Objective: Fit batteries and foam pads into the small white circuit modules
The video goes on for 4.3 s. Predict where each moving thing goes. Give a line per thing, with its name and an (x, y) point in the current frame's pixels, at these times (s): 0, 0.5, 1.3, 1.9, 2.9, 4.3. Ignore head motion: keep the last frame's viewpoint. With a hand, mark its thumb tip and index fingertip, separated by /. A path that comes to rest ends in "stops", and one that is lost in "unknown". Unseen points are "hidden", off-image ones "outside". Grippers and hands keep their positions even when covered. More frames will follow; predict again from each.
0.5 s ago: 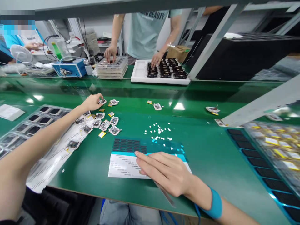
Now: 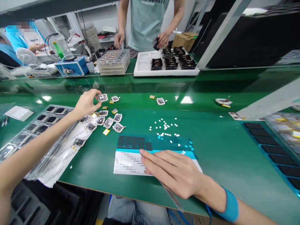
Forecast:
metal tweezers: (168, 190) (168, 183) (168, 181) (170, 176) (158, 156) (153, 159)
white circuit module with battery: (103, 97) (103, 97) (108, 106) hidden hidden hidden
white circuit module with battery: (160, 101) (160, 101) (160, 101) (157, 102) (153, 147) (148, 147)
left hand: (101, 102)/(101, 95) (105, 99)/(105, 95) (109, 104)/(106, 105) (153, 106)/(152, 103) (147, 147)/(149, 142) (148, 153)/(150, 150)
right hand: (149, 169)/(143, 161) (151, 163)/(145, 155) (152, 162)/(149, 156) (149, 161)/(148, 153) (152, 151)/(151, 152) (160, 150)/(150, 148)

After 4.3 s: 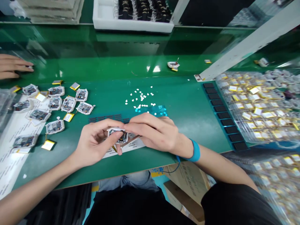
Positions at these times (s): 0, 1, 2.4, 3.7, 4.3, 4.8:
metal tweezers: (131, 139) (129, 140) (134, 119) (139, 121) (159, 102) (147, 113)
white circuit module with battery: (118, 135) (122, 128) (122, 132) (134, 140) (131, 140) (127, 136)
left hand: (125, 133)/(127, 129) (126, 126)/(118, 125) (124, 136)/(118, 135) (128, 143)/(132, 143) (129, 143)/(133, 138) (126, 144)/(135, 135)
right hand: (137, 126)/(125, 127) (134, 126)/(125, 123) (122, 135)/(124, 133) (132, 129)/(143, 140) (156, 101)/(154, 115) (133, 119)/(132, 129)

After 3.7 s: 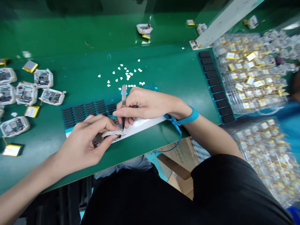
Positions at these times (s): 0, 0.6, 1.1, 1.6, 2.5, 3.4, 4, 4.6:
metal tweezers: (124, 106) (143, 72) (128, 94) (128, 94) (146, 84) (137, 94) (133, 98) (124, 135)
white circuit module with battery: (112, 134) (109, 134) (113, 129) (113, 129) (112, 129) (109, 124) (39, 93) (61, 104)
left hand: (114, 133)/(120, 133) (112, 135)/(115, 129) (111, 136)/(118, 125) (111, 135)/(120, 125) (108, 129)/(117, 120) (105, 120)/(109, 119) (68, 95)/(74, 95) (78, 104)/(68, 114)
right hand: (114, 118)/(131, 127) (136, 69)/(138, 95) (109, 104)/(112, 118) (108, 102)/(111, 116) (126, 93)/(121, 110) unknown

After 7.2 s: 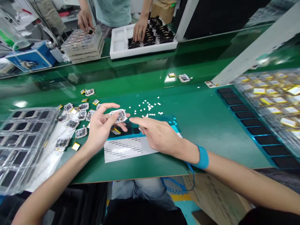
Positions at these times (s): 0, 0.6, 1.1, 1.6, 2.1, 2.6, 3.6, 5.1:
metal tweezers: (142, 130) (143, 141) (139, 129) (145, 135) (139, 136) (133, 147) (137, 144) (147, 119)
white circuit module with battery: (119, 116) (123, 128) (123, 132) (125, 136) (124, 132) (124, 133) (126, 135) (131, 139)
left hand: (122, 111)/(120, 106) (130, 128)/(133, 122) (132, 131)/(135, 131) (134, 132)/(136, 134) (132, 130)/(129, 128) (133, 132)/(127, 133) (131, 134)/(129, 135) (135, 144)/(138, 143)
right hand: (143, 126)/(130, 121) (135, 131)/(133, 127) (136, 129)/(133, 128) (147, 124)/(136, 124) (143, 126)/(135, 128) (138, 138)/(130, 130) (139, 133)/(133, 134) (137, 119)/(143, 133)

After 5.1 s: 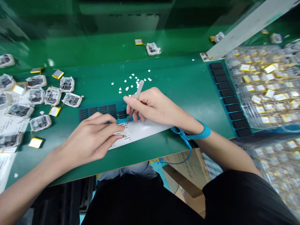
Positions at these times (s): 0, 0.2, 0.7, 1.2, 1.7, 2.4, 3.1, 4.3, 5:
metal tweezers: (136, 100) (137, 96) (136, 99) (135, 101) (144, 85) (136, 94) (141, 97) (137, 98) (142, 98)
white circuit module with battery: (114, 130) hidden hidden hidden hidden hidden (117, 130) (101, 110) (119, 127)
left hand: (120, 133)/(124, 131) (120, 136)/(124, 133) (119, 140)/(125, 139) (120, 140)/(124, 137) (118, 133)/(125, 130) (118, 134)/(122, 130) (123, 142)/(132, 120) (98, 105)/(104, 103) (116, 124)/(124, 122)
right hand: (121, 101)/(130, 118) (122, 97)/(131, 114) (122, 101)/(131, 117) (119, 103)/(129, 118) (131, 77)/(134, 95) (124, 94)/(129, 108) (128, 95)/(128, 115) (124, 105)/(132, 116) (127, 108)/(129, 113)

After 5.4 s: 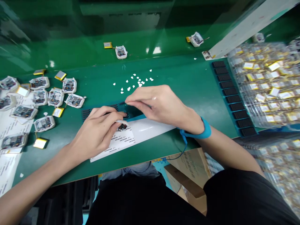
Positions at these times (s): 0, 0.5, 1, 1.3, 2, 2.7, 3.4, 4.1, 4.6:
metal tweezers: (141, 100) (150, 100) (139, 133) (137, 134) (134, 139) (140, 126) (141, 124) (141, 109) (135, 129)
white circuit module with battery: (121, 126) (57, 89) (75, 105) (81, 107) (85, 108) (87, 108) (57, 78) (32, 51) (32, 51)
white circuit module with battery: (121, 52) (121, 52) (121, 52) (121, 52) (121, 52) (121, 52) (121, 52) (109, 106) (111, 118)
left hand: (118, 123)/(124, 121) (72, 86)/(72, 95) (98, 103)/(87, 108) (102, 107)/(88, 116) (102, 107)/(91, 114) (108, 112)/(101, 103) (81, 51)/(82, 53) (117, 102)/(114, 92) (116, 114)/(108, 110)
right hand: (130, 104)/(125, 106) (136, 100)/(121, 93) (124, 128)/(114, 122) (121, 129)/(112, 123) (119, 132)/(111, 125) (124, 122)/(115, 116) (125, 120)/(117, 113) (141, 108)/(124, 105) (120, 120)/(124, 114)

